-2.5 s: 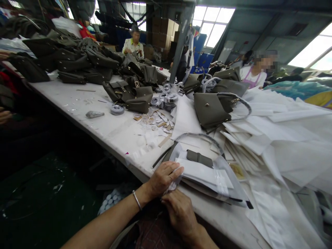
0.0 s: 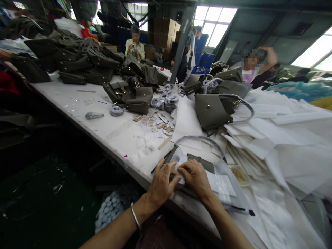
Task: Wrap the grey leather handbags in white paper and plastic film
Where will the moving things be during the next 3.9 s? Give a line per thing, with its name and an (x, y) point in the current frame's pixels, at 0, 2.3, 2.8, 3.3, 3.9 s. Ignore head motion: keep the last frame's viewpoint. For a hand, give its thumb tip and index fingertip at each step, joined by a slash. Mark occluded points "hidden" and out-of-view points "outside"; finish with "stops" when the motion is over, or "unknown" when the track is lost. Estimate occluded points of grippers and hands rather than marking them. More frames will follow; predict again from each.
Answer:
grey handbag wrapped in white paper: (203, 181) (198, 176) stops
left hand: (178, 177)/(178, 165) (185, 187)/(192, 181) (181, 188)/(189, 181) (180, 189)/(187, 180) (180, 187)/(186, 179)

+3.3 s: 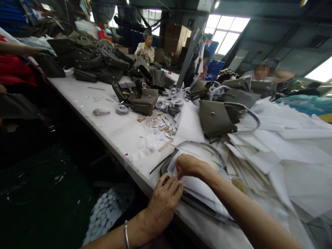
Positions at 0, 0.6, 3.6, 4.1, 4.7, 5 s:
brown and white hang tag with string: hidden hidden (161, 118) (183, 165) (183, 167) (180, 171)
translucent white wrapping strip: (175, 172) (179, 171) hidden (176, 189) stops
left hand: (177, 194)/(184, 186) (177, 192)/(184, 185) (168, 110)/(164, 117) (182, 130)/(182, 138) (180, 134)/(176, 139) (181, 137)/(178, 142)
right hand: (181, 180)/(179, 175) (183, 167)/(183, 148) (190, 170)/(190, 160) (188, 157)/(191, 150) (192, 162)/(186, 155) (189, 164)/(185, 162)

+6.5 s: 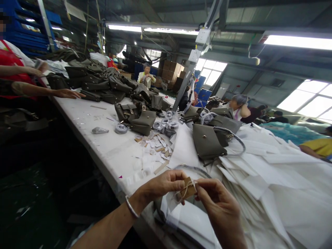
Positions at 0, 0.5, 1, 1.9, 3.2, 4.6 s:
brown and white hang tag with string: (187, 190) (173, 177) (195, 202) (180, 198) (185, 195) hidden
left hand: (188, 189)/(187, 187) (177, 175)/(172, 176) (188, 185)/(192, 176) (194, 187)/(193, 188) (188, 182)/(188, 184) (199, 235)/(201, 238)
right hand: (197, 185)/(197, 185) (206, 183)/(206, 176) (204, 184)/(203, 181) (206, 189)/(205, 185) (193, 190)/(189, 207) (216, 191)/(211, 205)

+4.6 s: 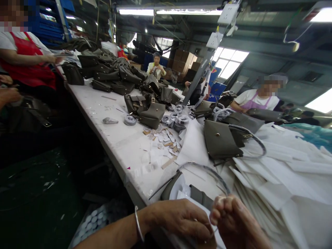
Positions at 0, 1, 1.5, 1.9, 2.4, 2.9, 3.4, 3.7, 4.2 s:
grey handbag wrapped in white paper: (196, 206) (190, 209) (189, 210) (190, 207) stops
brown and white hang tag with string: hidden (195, 189) (191, 180) (188, 173) (184, 164) (178, 165) (177, 163) (176, 162) (180, 175)
left hand: (214, 246)/(213, 247) (177, 168)/(182, 169) (177, 163)/(177, 165) (178, 162)/(178, 165) (182, 161)/(180, 162) (180, 161)/(181, 162) (178, 161)/(179, 160) (176, 157)/(174, 160) (182, 175)/(182, 176)
right hand: (236, 201)/(228, 214) (181, 170)/(181, 173) (187, 177)/(183, 172) (193, 179)/(187, 174) (188, 161)/(185, 164) (175, 166)/(180, 167) (179, 162)/(180, 163) (180, 157)/(179, 161) (179, 165)/(179, 165)

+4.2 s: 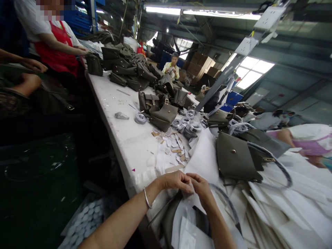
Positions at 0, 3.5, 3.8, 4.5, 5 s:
grey handbag wrapped in white paper: (195, 230) (195, 230) (195, 230) outside outside
brown and white hang tag with string: (188, 190) hidden hidden (174, 187) (174, 187)
left hand: (194, 193)/(191, 193) (205, 187)/(204, 180) (206, 187)/(206, 180) outside outside

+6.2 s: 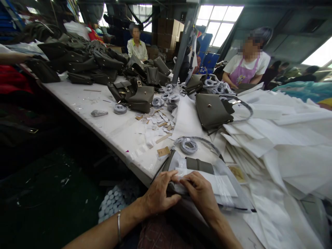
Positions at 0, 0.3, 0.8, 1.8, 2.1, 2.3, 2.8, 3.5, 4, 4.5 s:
translucent white wrapping strip: (177, 178) (180, 181) (181, 174) (189, 175) (189, 174) (189, 174) (190, 173) (189, 174) (185, 174) (179, 177)
left hand: (176, 194)/(177, 174) (182, 189)/(181, 177) (181, 195)/(188, 188) (187, 199)/(192, 192) (186, 197)/(190, 190) (186, 197)/(190, 189) (187, 197)/(191, 191) (186, 196)/(191, 189) (183, 192)/(190, 189) (181, 194)/(187, 188)
right hand: (183, 179)/(181, 184) (183, 177)/(185, 182) (184, 174)/(185, 177) unknown

